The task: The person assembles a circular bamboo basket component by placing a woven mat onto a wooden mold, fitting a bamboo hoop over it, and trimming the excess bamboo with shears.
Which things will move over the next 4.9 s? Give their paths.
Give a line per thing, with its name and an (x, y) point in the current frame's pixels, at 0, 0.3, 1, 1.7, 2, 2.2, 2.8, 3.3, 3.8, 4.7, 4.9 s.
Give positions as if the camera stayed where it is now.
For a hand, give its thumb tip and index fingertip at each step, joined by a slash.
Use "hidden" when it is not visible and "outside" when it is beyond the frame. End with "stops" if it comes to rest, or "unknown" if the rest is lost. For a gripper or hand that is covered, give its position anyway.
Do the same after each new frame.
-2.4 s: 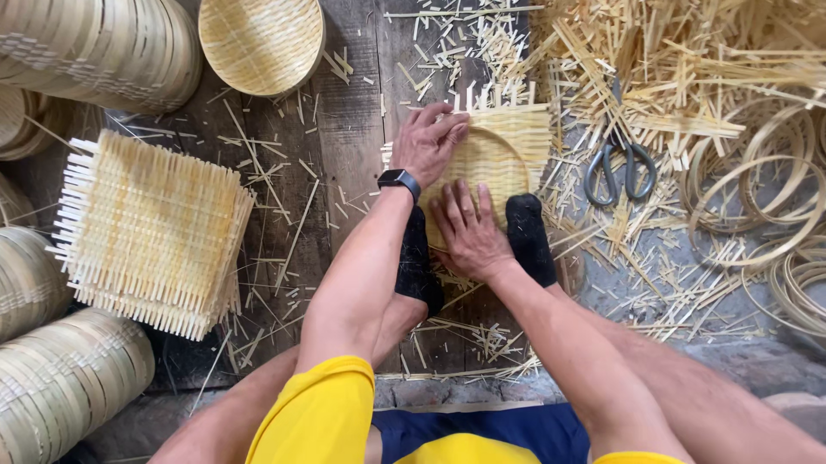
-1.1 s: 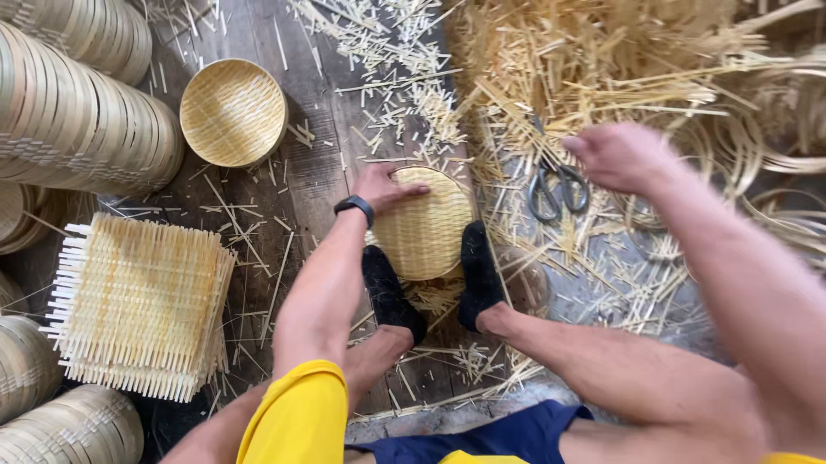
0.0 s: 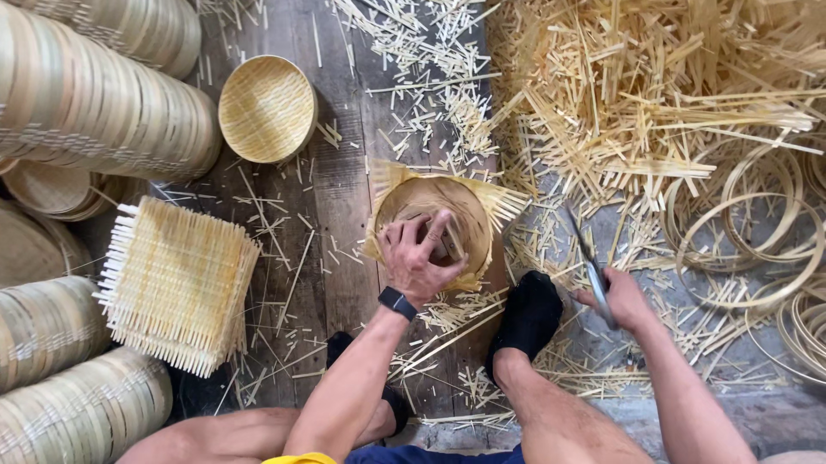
large metal shears: (592, 268) (569, 270) (524, 215) (522, 218) (535, 215) (518, 209) (513, 215) (506, 215) (528, 226) (518, 221) (514, 221)
round wooden mold: (434, 229) (444, 241) (458, 238) (460, 240) (454, 239) (455, 240) (451, 239) stops
round woven bamboo tray with hoop rim: (436, 224) (448, 236) (460, 238) (457, 237) (452, 236) (453, 237) (449, 239) stops
left hand: (462, 263)/(449, 215) (459, 277)/(471, 224) (468, 263)/(437, 204) (475, 264)/(447, 202) (457, 268)/(460, 205) (454, 267)/(465, 207) (481, 247)/(440, 210) (471, 278)/(468, 228) (465, 281)/(469, 233) (482, 257)/(427, 209) (479, 259)/(436, 211)
right hand: (580, 295)/(596, 293) (556, 282)/(580, 267) (546, 226)/(564, 220) (543, 229)/(567, 220) (552, 222)/(575, 220) (543, 224)/(564, 215) (523, 234)/(555, 215) (541, 222)/(556, 218) (552, 228)/(565, 226) (539, 230)/(556, 223) (533, 226)/(547, 215)

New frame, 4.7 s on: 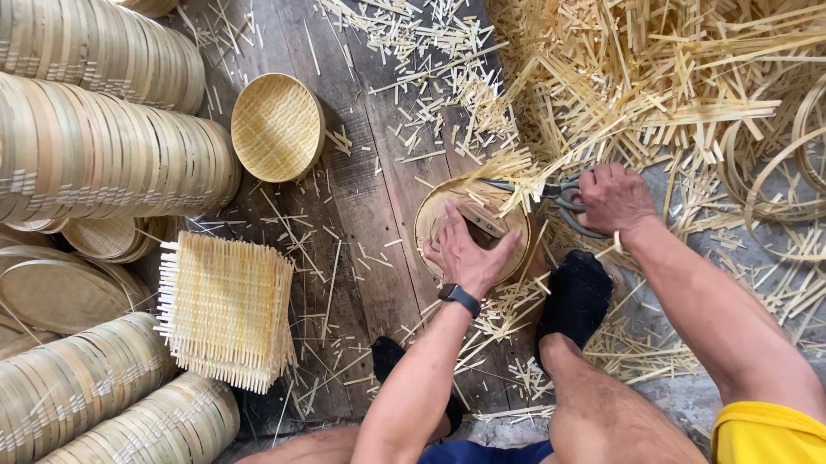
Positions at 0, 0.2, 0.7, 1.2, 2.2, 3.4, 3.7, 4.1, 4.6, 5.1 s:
large metal shears: (552, 192) (547, 192) (543, 192) (536, 196) (640, 152) stops
round wooden mold: (474, 231) (478, 231) (479, 234) (478, 237) (489, 246) (489, 241) (494, 228) (485, 223) (513, 220) (574, 260)
round woven bamboo tray with hoop rim: (474, 231) (478, 231) (478, 234) (478, 236) (489, 245) (489, 241) (494, 228) (485, 224) (501, 206) (444, 223)
left hand: (516, 239)/(451, 196) (513, 241)/(461, 198) (501, 271)/(496, 209) (494, 285)/(509, 224) (484, 194)/(467, 190) (434, 236)/(429, 233) (463, 266)/(469, 261) (455, 257)/(451, 242) (484, 231)/(476, 201) (393, 199)/(388, 210)
right hand: (577, 198)/(596, 187) (570, 195)/(584, 181) (594, 196)/(599, 193) (579, 206)/(595, 192) (566, 186)/(570, 189) (537, 242)/(544, 237) (533, 250)/(531, 254) (539, 237)/(541, 234) (519, 228)/(508, 218) (635, 257)/(583, 238)

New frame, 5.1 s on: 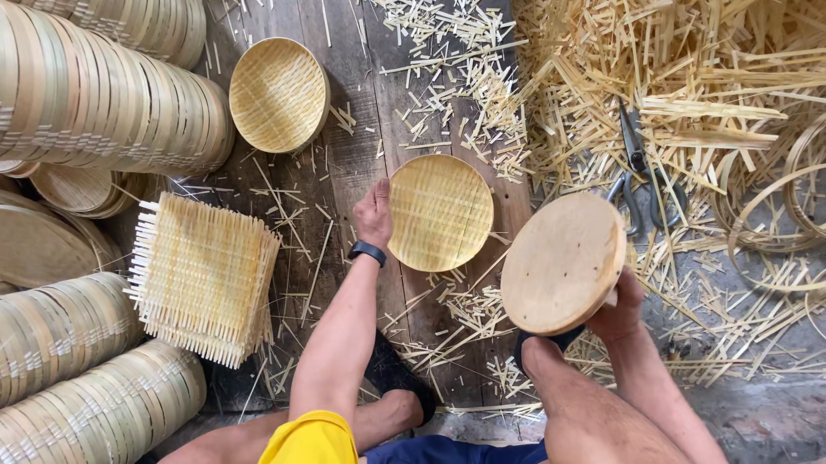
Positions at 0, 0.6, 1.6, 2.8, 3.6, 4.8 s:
round wooden mold: (564, 263) (542, 279) (538, 272) (457, 208) stops
round woven bamboo tray with hoop rim: (439, 213) (402, 143) (267, 85) stops
square woven bamboo mat: hidden hidden hidden hidden (228, 250) (70, 246)
left hand: (390, 182)/(383, 192) (389, 206)/(401, 189) (336, 145)/(321, 126) (251, 300)/(197, 286) (254, 283)/(258, 279) (58, 337)/(51, 325)
right hand: (623, 266)/(574, 243) (585, 281)/(558, 267) (579, 265)/(551, 255) (516, 249)/(504, 255) (517, 241)/(505, 245) (524, 244)/(508, 245)

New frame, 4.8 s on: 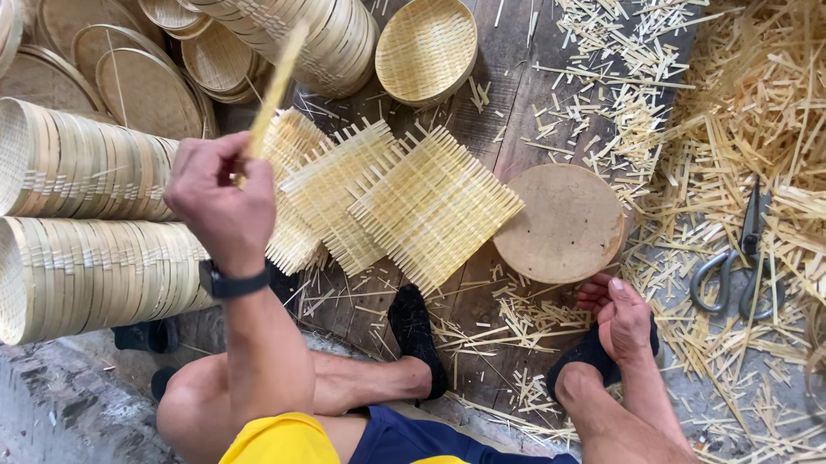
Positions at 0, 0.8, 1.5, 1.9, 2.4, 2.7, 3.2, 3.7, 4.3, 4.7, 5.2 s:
square woven bamboo mat: (272, 101) (719, 212) (572, 228) (568, 226) (576, 219) (577, 214) (582, 207) (588, 218) stops
square woven bamboo mat: (436, 209) (435, 179) (361, 223) stops
thin bamboo hoop: hidden hidden hidden hidden hidden hidden outside outside (597, 430) (577, 314) (569, 280)
left hand: (250, 162)/(254, 149) (438, 218)/(447, 186) (498, 218)/(470, 189) (509, 219)/(500, 205) (538, 275)/(575, 241) (540, 276)/(573, 240) (542, 273)/(578, 231) (798, 296)/outside (538, 227)/(533, 294) (519, 198)/(551, 231) (509, 194)/(519, 216)
right hand: (616, 283)/(596, 278) (725, 282)/(717, 256) (625, 256)/(635, 248) (627, 253)/(637, 250) (630, 248)/(645, 245) (640, 249)/(653, 246) outside outside (543, 299)/(544, 292) (623, 248)/(637, 234) (727, 261)/(661, 270)

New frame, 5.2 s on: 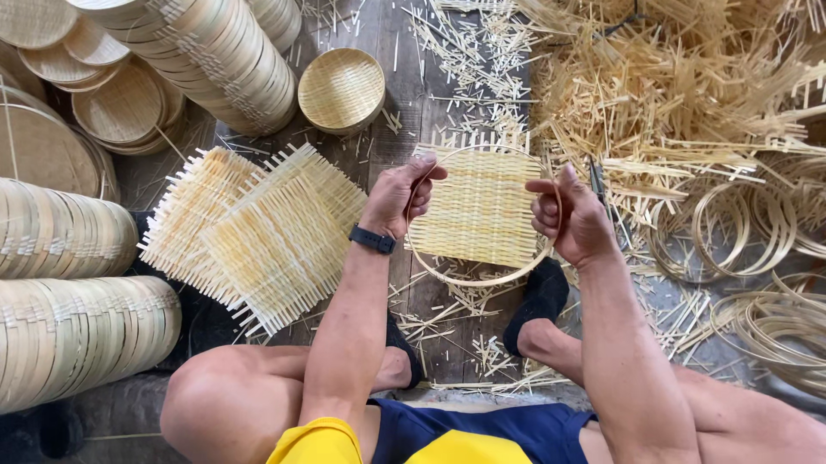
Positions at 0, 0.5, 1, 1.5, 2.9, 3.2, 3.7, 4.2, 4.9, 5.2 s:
square woven bamboo mat: (476, 201) (476, 201) (476, 201) (476, 201) (476, 201) (476, 201) (491, 184) (473, 196) (470, 205) (470, 206)
thin bamboo hoop: (483, 215) (479, 191) (480, 188) (477, 204) (473, 203) (474, 202) (482, 197) (473, 194) (470, 205) (470, 206)
left hand: (427, 158)/(436, 177) (404, 151)/(407, 174) (407, 164)/(416, 168) (424, 200)/(421, 191) (425, 195)/(420, 194) (427, 191)/(421, 186) (479, 153)/(476, 153) (476, 151)/(471, 153) (475, 151)/(468, 162) (463, 154)/(448, 177)
right hand: (567, 172)/(535, 192) (562, 180)/(547, 209) (551, 186)/(541, 188) (523, 205)/(530, 201) (521, 207)/(529, 207) (512, 199)/(525, 190) (451, 231)/(451, 200) (487, 154)/(487, 150) (507, 157)/(505, 188) (507, 158)/(504, 191)

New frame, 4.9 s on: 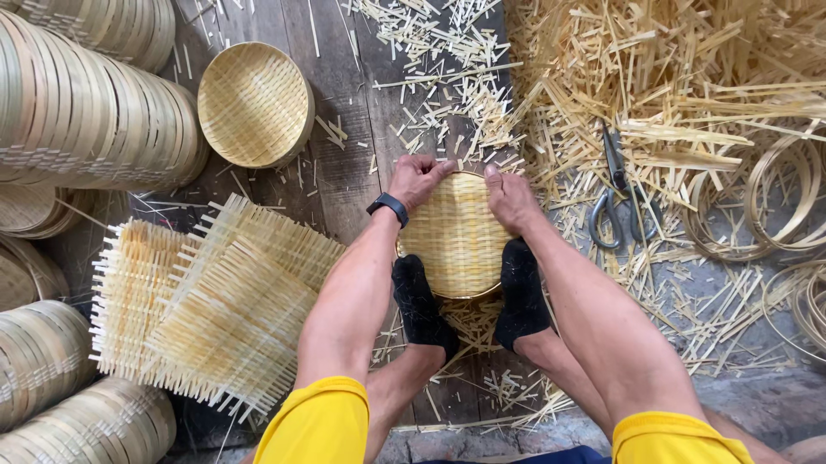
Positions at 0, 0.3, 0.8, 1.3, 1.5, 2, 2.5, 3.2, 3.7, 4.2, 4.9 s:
large metal shears: (618, 188) (618, 188) (618, 188) (618, 188) (618, 188) (606, 237) (614, 269) (527, 291) (546, 261) (532, 240) (544, 240)
round wooden mold: hidden hidden hidden (459, 241) (461, 252) (453, 253) (459, 258) (452, 257) (454, 254) (465, 258) (470, 262)
square woven bamboo mat: (456, 235) (455, 235) (453, 227) (455, 230) (461, 245) (449, 248) (456, 253) (450, 251) (456, 250) (466, 255) (469, 261)
thin bamboo hoop: (456, 235) (456, 235) (455, 229) (459, 241) (461, 252) (453, 253) (459, 258) (452, 257) (454, 254) (465, 258) (470, 262)
left hand: (449, 162)/(444, 173) (435, 167)/(424, 192) (455, 191)/(434, 177) (443, 286)/(449, 271) (395, 271)/(395, 250) (478, 289)/(475, 227) (483, 292)/(489, 237) (466, 286)/(434, 223) (483, 284)/(448, 223) (484, 291)/(468, 225) (467, 306)/(493, 246)
right hand: (491, 163)/(497, 198) (492, 167)/(495, 203) (711, 145)/(727, 153) (613, 283)/(615, 280) (595, 258)/(610, 245) (592, 277)/(601, 264) (561, 285)/(560, 288) (510, 284)/(512, 292) (540, 276)/(572, 260) (541, 253)/(567, 244) (548, 254)/(574, 240)

